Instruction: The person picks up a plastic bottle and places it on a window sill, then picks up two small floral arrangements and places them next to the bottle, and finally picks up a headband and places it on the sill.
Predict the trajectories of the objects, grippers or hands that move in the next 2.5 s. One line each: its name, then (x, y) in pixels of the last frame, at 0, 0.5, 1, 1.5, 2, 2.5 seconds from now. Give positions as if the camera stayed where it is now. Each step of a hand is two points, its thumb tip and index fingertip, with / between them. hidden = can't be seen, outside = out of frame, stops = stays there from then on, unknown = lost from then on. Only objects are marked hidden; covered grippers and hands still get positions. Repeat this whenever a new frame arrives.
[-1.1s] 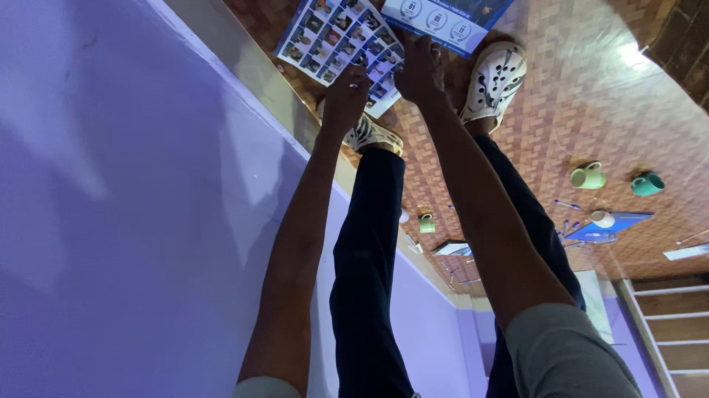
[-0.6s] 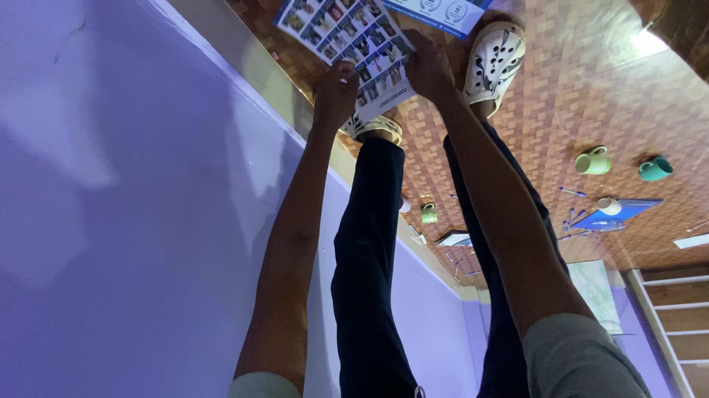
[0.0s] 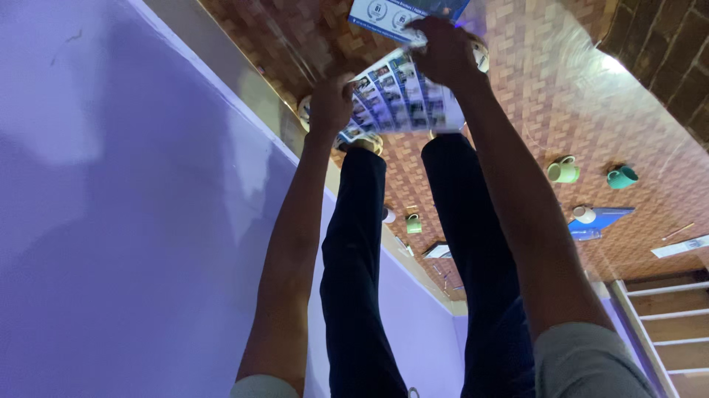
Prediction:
white leaflet with portrait photo grid: (401, 94) (407, 18) outside (397, 33) (412, 110) (473, 224)
blue brochure with award emblems: (399, 15) outside (425, 39) (431, 99) hidden hidden
left hand: (350, 84)/(350, 74) (370, 10)/(372, 12) outside (372, 55)/(360, 50) (378, 129)/(370, 122) (437, 234)/(426, 196)
right hand: (415, 63)/(410, 47) (450, 6)/outside (452, 0)/outside (441, 38)/(451, 27) (452, 119)/(455, 101) (510, 223)/(509, 205)

